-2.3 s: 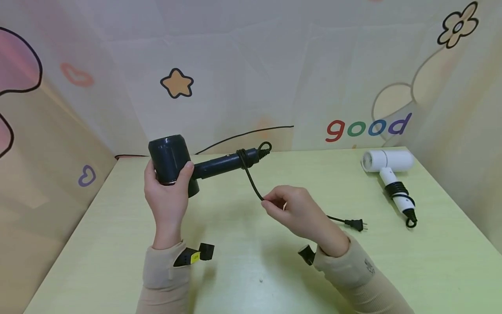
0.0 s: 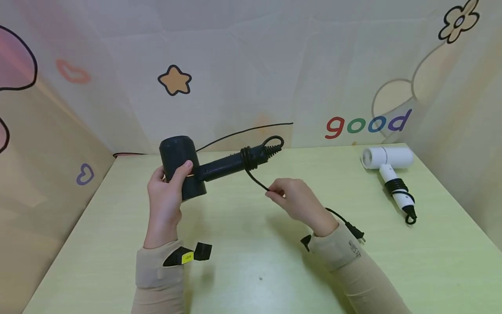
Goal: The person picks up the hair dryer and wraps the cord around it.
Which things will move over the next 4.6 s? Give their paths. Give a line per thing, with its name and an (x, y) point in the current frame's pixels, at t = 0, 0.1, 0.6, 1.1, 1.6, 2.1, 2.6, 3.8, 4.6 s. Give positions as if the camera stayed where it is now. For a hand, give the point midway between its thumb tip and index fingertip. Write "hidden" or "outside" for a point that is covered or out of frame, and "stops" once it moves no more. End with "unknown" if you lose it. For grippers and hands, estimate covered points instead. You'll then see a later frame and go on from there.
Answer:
black hair dryer with cord: (204, 173) (206, 174) (214, 179) (223, 193) (228, 206) (227, 205) (223, 199) (218, 181) (204, 172)
left hand: (190, 160) (193, 161) (201, 165) (213, 172) (222, 180) (222, 179) (218, 176) (206, 161) (190, 156)
right hand: (268, 194) (269, 192) (273, 186) (279, 180) (282, 178) (283, 179) (282, 184) (276, 194) (267, 204)

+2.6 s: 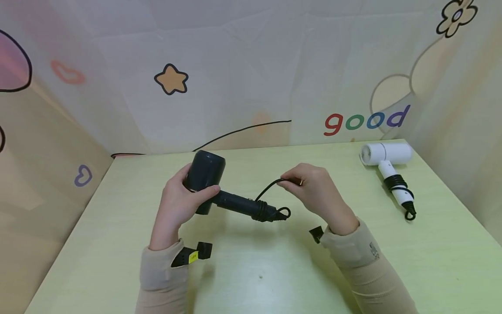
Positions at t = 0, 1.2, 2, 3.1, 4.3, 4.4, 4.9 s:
black hair dryer with cord: (221, 198) (216, 180) (202, 171) (191, 170) (196, 167) (195, 167) (204, 171)
left hand: (216, 175) (204, 160) (187, 156) (176, 158) (180, 159) (180, 159) (188, 160)
right hand: (280, 182) (275, 193) (266, 202) (261, 210) (263, 203) (263, 202) (268, 192)

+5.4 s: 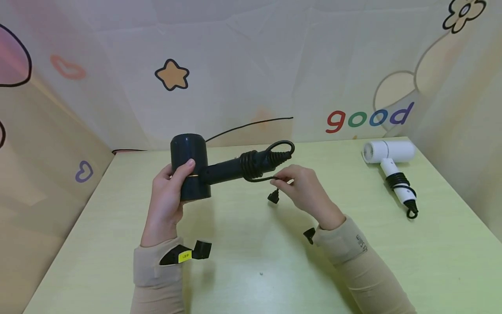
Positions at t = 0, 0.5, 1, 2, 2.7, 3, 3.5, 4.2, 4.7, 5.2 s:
black hair dryer with cord: (213, 174) (221, 183) (228, 198) (225, 200) (222, 192) (222, 188) (220, 178) (210, 171) (204, 168) (201, 167)
left hand: (198, 160) (207, 164) (219, 173) (221, 175) (217, 167) (215, 164) (208, 159) (195, 154) (188, 154) (185, 153)
right hand: (273, 181) (283, 176) (278, 177) (280, 178) (277, 183) (276, 184) (272, 186) (262, 192) (258, 195) (258, 197)

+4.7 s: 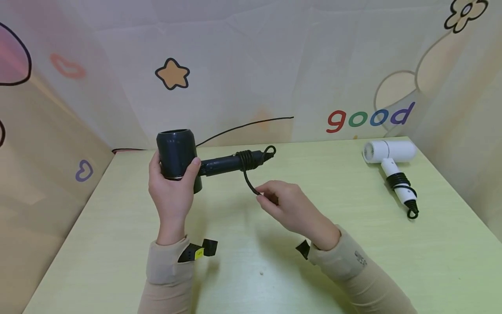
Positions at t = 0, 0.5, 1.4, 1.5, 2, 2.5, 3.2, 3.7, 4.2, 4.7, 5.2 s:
black hair dryer with cord: (205, 167) (201, 166) (202, 167) (204, 167) (211, 171) (223, 179) (232, 191) (234, 199) (233, 205) (233, 206) (226, 199)
left hand: (188, 153) (185, 153) (186, 155) (187, 155) (196, 156) (208, 161) (220, 168) (225, 173) (228, 179) (227, 179) (220, 174)
right hand: (259, 195) (259, 196) (256, 202) (256, 201) (258, 194) (262, 191) (264, 185) (264, 182) (264, 183) (270, 202) (256, 207)

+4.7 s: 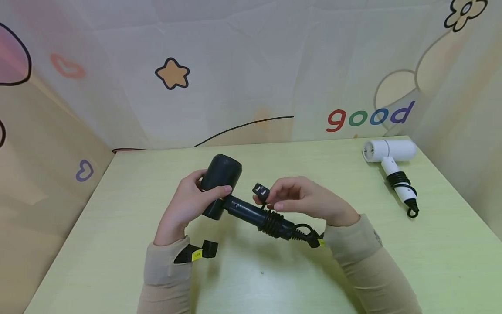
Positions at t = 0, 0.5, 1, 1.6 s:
black hair dryer with cord: (233, 205) (226, 198) (221, 194) hidden
left hand: (227, 179) (220, 174) (210, 173) unknown
right hand: (271, 201) (256, 206) (249, 202) unknown

